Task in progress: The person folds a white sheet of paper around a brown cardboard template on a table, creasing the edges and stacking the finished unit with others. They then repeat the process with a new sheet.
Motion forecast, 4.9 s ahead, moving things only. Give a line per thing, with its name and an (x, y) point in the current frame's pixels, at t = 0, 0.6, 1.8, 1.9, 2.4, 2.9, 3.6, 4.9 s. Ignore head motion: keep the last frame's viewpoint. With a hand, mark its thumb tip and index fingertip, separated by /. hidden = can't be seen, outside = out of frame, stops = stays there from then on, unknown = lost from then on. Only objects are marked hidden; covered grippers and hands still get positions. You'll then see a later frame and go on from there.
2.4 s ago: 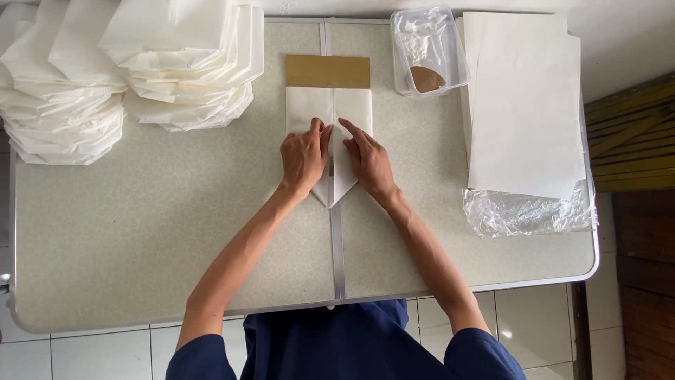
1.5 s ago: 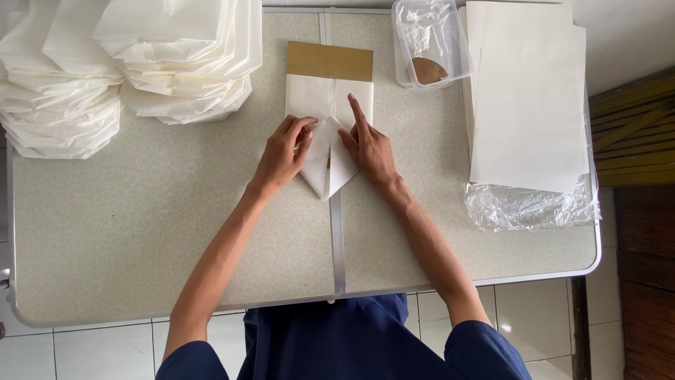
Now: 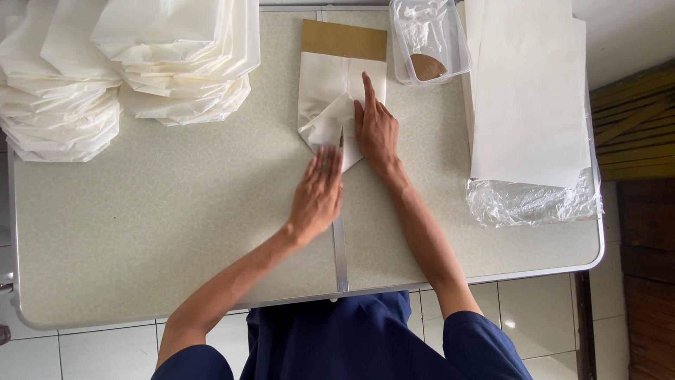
left hand: (341, 183)/(342, 152) (362, 205)/(351, 175) (360, 206)/(350, 182) (362, 208)/(351, 184) (362, 197)/(359, 164) (365, 206)/(356, 179) (362, 197)/(354, 159) (300, 138)/(299, 139)

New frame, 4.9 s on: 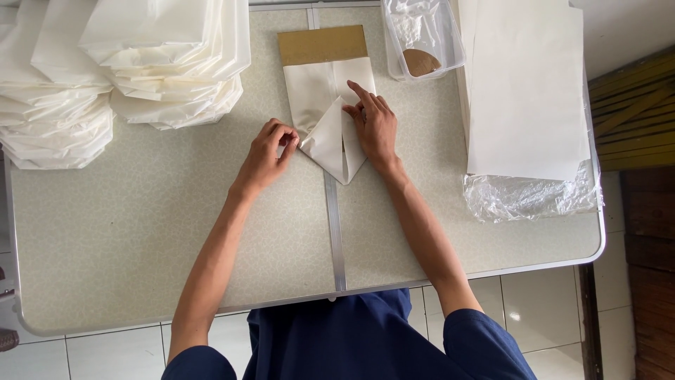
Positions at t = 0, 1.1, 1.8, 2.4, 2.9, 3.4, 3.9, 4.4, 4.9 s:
left hand: (297, 140)/(296, 140) (297, 137)/(299, 133) (310, 122)/(306, 96) (319, 130)/(316, 132) (322, 122)/(320, 109) (339, 130)/(334, 124) (344, 137)/(338, 104) (298, 123)/(291, 87) (340, 141)/(346, 121)
right hand: (344, 104)/(350, 81) (343, 104)/(350, 82) (342, 109)/(349, 85) (346, 109)/(346, 88) (348, 115)/(344, 87) (349, 111)/(349, 83) (374, 103)/(371, 85) (354, 113)/(357, 85) (356, 115)/(343, 88)

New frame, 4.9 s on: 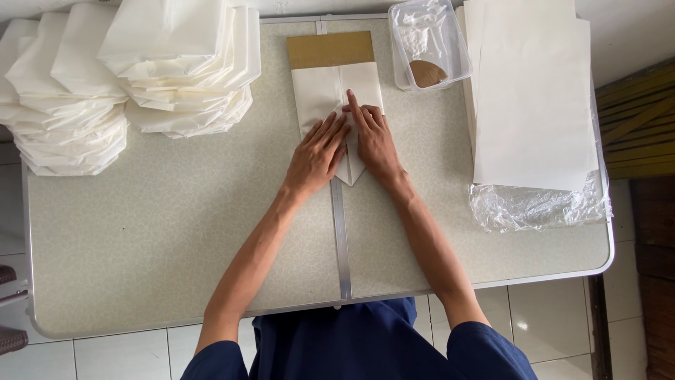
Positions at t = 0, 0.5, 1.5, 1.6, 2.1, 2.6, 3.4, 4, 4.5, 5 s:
left hand: (345, 147)/(352, 126) (356, 157)/(349, 125) (319, 147)/(322, 107) (318, 148)/(324, 105) (324, 146)/(336, 119) (334, 144)/(344, 114) (340, 147)/(346, 121) stops
right hand: (361, 121)/(349, 94) (348, 127)/(353, 94) (329, 146)/(343, 98) (337, 138)/(356, 90) (357, 120)/(377, 79) (362, 127)/(355, 87) (362, 116)/(354, 85) (426, 56)/(424, 24) (416, 52)/(409, 35) (396, 93)/(384, 76)

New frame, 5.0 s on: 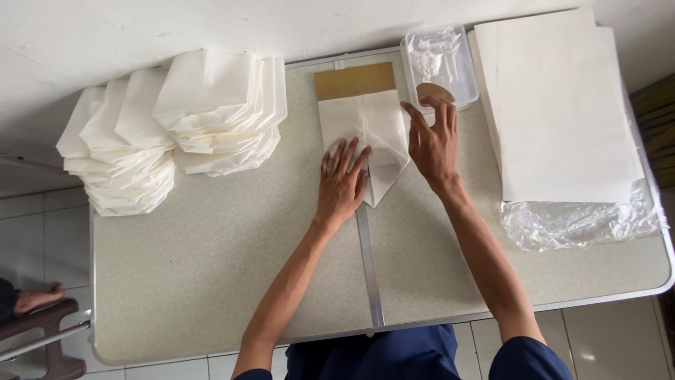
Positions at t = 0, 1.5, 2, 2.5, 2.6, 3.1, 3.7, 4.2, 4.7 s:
right hand: (417, 119)/(404, 104) (383, 145)/(365, 134) (384, 145)/(366, 135) (383, 146)/(364, 132) (383, 147)/(364, 133) (382, 145)/(364, 135) (428, 87)/(418, 81) (440, 82)/(427, 75) (378, 134)/(368, 130)

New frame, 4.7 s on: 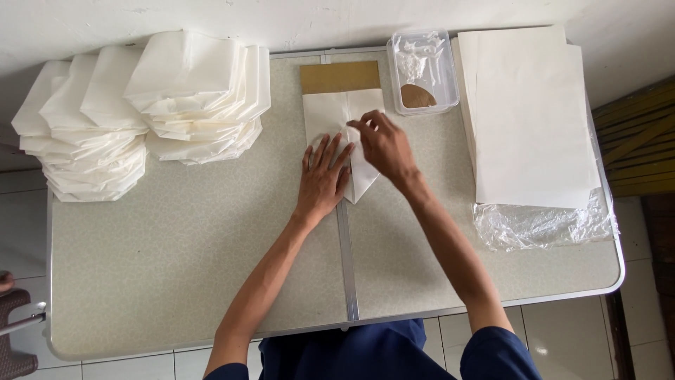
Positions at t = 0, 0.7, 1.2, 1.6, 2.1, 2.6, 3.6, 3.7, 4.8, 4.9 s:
left hand: (348, 169)/(354, 144) (347, 170)/(354, 146) (348, 170)/(355, 146) (349, 171)/(355, 146) (348, 171)/(354, 146) (348, 171)/(354, 147) (348, 171)/(354, 147) (348, 171)/(354, 146) (328, 152)/(330, 141) (326, 152)/(329, 142)
right hand: (361, 129)/(351, 124) (364, 137)/(347, 129) (364, 136)/(346, 130) (366, 134)/(351, 133) (372, 134)/(348, 132) (373, 135)/(343, 134) (374, 136)/(345, 138) (379, 136)/(350, 132) (356, 153)/(364, 114) (357, 154)/(363, 116)

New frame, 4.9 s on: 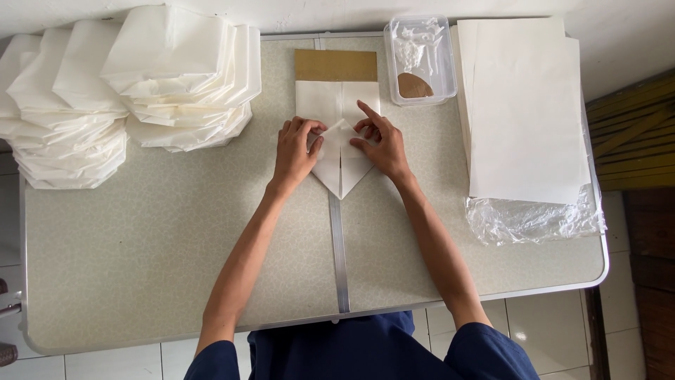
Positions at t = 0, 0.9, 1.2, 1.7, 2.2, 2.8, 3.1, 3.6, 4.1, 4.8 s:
left hand: (320, 141)/(323, 130) (321, 142)/(333, 143) (322, 142)/(334, 138) (320, 146)/(333, 147) (316, 149)/(328, 152) (327, 141)/(332, 138) (338, 157)/(337, 151) (343, 160)/(336, 144) (328, 145)/(336, 134) (332, 156)/(337, 145)
right hand: (353, 143)/(360, 104) (355, 146)/(353, 115) (356, 148)/(351, 119) (356, 146)/(349, 121) (356, 145)/(345, 123) (368, 125)/(353, 110) (379, 114)/(357, 102) (364, 127)/(357, 106) (338, 138)/(351, 102) (372, 123)/(370, 97)

